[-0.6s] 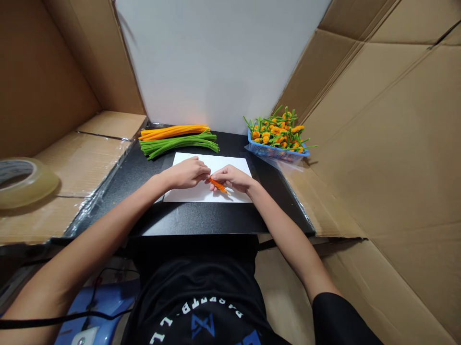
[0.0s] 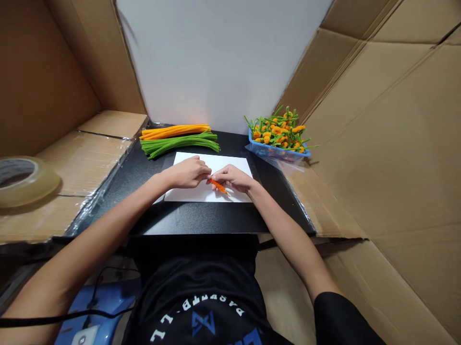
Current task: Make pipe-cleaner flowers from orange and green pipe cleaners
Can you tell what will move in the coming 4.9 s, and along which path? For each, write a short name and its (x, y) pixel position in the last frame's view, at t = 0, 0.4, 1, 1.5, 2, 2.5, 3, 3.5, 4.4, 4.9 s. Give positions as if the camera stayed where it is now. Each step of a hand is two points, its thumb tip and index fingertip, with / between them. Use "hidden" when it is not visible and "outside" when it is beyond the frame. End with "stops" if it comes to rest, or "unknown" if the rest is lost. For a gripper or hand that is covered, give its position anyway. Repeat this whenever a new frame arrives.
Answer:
orange pipe cleaner coil: (217, 185) (218, 186) (209, 162) (213, 164) (212, 162) (211, 157) (210, 163) (211, 163) (211, 162) (209, 167)
thin wooden stick: (218, 186) (218, 186) (206, 161) (209, 163) (208, 161) (208, 157) (209, 162) (209, 162) (209, 162) (208, 167)
left hand: (208, 177)/(205, 183) (209, 177)/(204, 184) (200, 158)/(196, 165) (202, 160)/(200, 165) (204, 159)/(199, 163) (202, 157)/(198, 161) (204, 161)/(199, 164) (204, 161)/(200, 163) (197, 162)/(196, 163) (198, 167)/(197, 170)
right hand: (211, 179)/(210, 184) (212, 180)/(210, 185) (215, 167)/(214, 164) (218, 163)/(216, 166) (217, 163)/(218, 164) (219, 159)/(219, 159) (217, 166)/(215, 167) (218, 165)/(214, 166) (227, 163)/(222, 164) (221, 168)/(216, 169)

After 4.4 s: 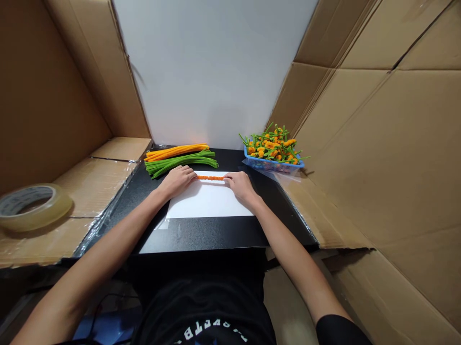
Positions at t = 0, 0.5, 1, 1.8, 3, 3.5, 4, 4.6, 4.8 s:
orange pipe cleaner coil: (210, 178) (209, 183) (208, 187) (208, 186) (208, 192) (206, 180) (209, 185) (205, 182) (204, 181)
thin wooden stick: (208, 178) (207, 183) (207, 187) (208, 186) hidden (209, 181) (211, 181) (214, 180) (221, 170)
left hand: (197, 179)/(196, 180) (198, 184)/(197, 186) (203, 188)/(201, 191) (203, 185)/(202, 187) (204, 191)/(203, 193) (199, 181)/(200, 179) (208, 187)/(205, 188) (199, 181)/(197, 183) (196, 180)/(193, 181)
right hand: (225, 178)/(221, 179) (219, 183)/(215, 184) (214, 188)/(211, 188) (214, 187)/(209, 183) (209, 191)/(215, 188) (216, 185)/(216, 184) (211, 184)/(212, 191) (225, 179)/(225, 183) (236, 173)/(235, 176)

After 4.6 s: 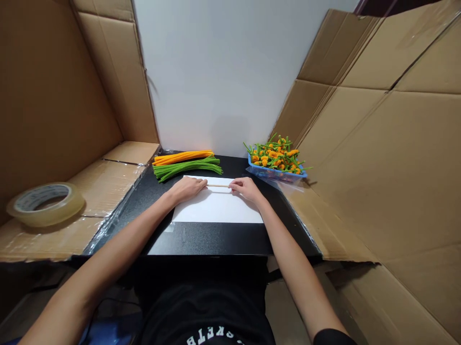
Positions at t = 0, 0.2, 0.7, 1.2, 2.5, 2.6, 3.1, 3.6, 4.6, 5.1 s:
thin wooden stick: (220, 186) (227, 177) (244, 175) (248, 175) stops
green pipe cleaner: hidden hidden hidden hidden (197, 167) (197, 167) (214, 163) (263, 187) (252, 194) (253, 196)
left hand: (205, 186)/(202, 188) (202, 185)/(198, 186) (203, 184)/(208, 176) (209, 189)/(210, 186) (176, 170)/(178, 171) (176, 170)/(178, 171) (182, 169)/(178, 167) (216, 194)/(220, 185) (210, 185)/(212, 185) (212, 186)/(213, 186)
right hand: (230, 186)/(229, 189) (240, 180)/(239, 183) (242, 179)/(244, 176) (221, 188)/(219, 188) (220, 171)/(220, 172) (221, 170)/(221, 172) (242, 166)/(241, 169) (290, 206)/(290, 208) (227, 185)/(224, 186) (226, 186)/(223, 187)

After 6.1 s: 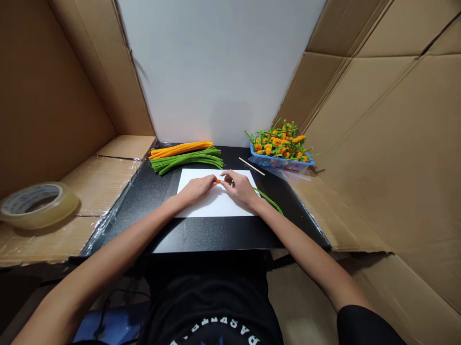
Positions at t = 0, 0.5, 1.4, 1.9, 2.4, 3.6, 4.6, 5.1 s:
orange pipe cleaner coil: (218, 181) (217, 182) (217, 182) (216, 181) (217, 182) hidden (204, 168) (199, 172)
green pipe cleaner: (256, 190) (222, 183) (223, 181) (223, 181) (223, 181) (219, 182) (225, 175) (221, 176)
left hand: (216, 184)/(214, 186) (215, 184)/(215, 185) (215, 185)/(213, 186) (215, 183)/(212, 185) (215, 183)/(213, 184) (212, 184)/(210, 183) (204, 172)/(201, 160) (209, 170)/(204, 171)

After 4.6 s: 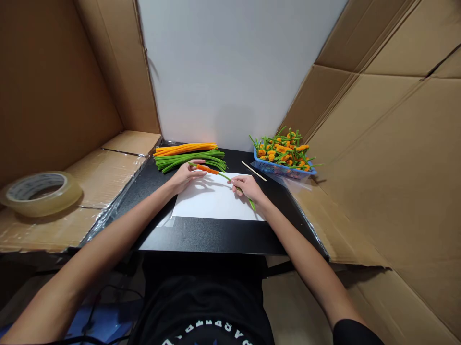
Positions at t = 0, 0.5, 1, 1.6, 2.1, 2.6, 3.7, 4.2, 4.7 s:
orange pipe cleaner coil: (207, 170) (202, 173) (214, 181) (214, 183) (214, 185) (216, 185) (217, 178) stops
green pipe cleaner: (228, 178) (224, 179) (229, 192) (227, 199) (225, 200) (226, 203) (226, 192) (224, 196) (224, 195)
left hand: (207, 173)/(205, 162) (212, 172)/(207, 172) (214, 188)/(215, 187) (213, 189)/(214, 188) (214, 190)/(212, 189) (215, 190)/(214, 189) (219, 180)/(218, 178) stops
right hand: (230, 181)/(229, 185) (231, 179)/(228, 177) (236, 178)/(229, 169) (232, 186)/(224, 176) (229, 181)/(225, 174) (227, 183)/(222, 184) (232, 177)/(230, 177) (228, 180)/(225, 181) (228, 180)/(227, 180)

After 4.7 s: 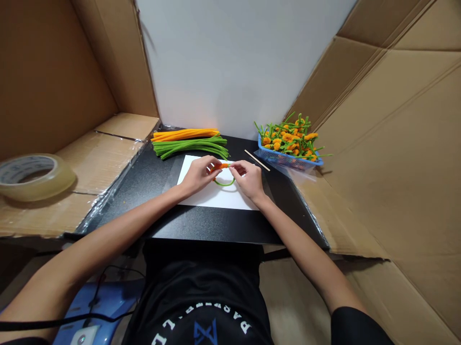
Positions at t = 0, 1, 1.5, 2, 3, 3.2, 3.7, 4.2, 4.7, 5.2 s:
orange pipe cleaner coil: (220, 167) (222, 165) (220, 167) (221, 170) (221, 171) (222, 171) (221, 171) (220, 168) (225, 165) (231, 164)
green pipe cleaner: (225, 184) (230, 182) (228, 187) (227, 187) (225, 188) (225, 189) (225, 189) (221, 187) (216, 162) (217, 160)
left hand: (222, 171)/(222, 168) (222, 163)/(220, 166) (223, 165)/(218, 168) (223, 168)/(219, 171) (223, 178)/(224, 172) (224, 178)/(222, 173) (223, 176)/(221, 170) (218, 166)/(215, 169) (195, 150)/(194, 153) (194, 156)/(193, 156)
right hand: (231, 168)/(229, 168) (235, 164)/(233, 164) (232, 164)/(233, 160) (232, 173)/(224, 170) (227, 174)/(222, 172) (226, 174)/(222, 173) (227, 171)/(225, 172) (229, 169)/(228, 173) (234, 167)/(235, 172) (241, 167)/(241, 172)

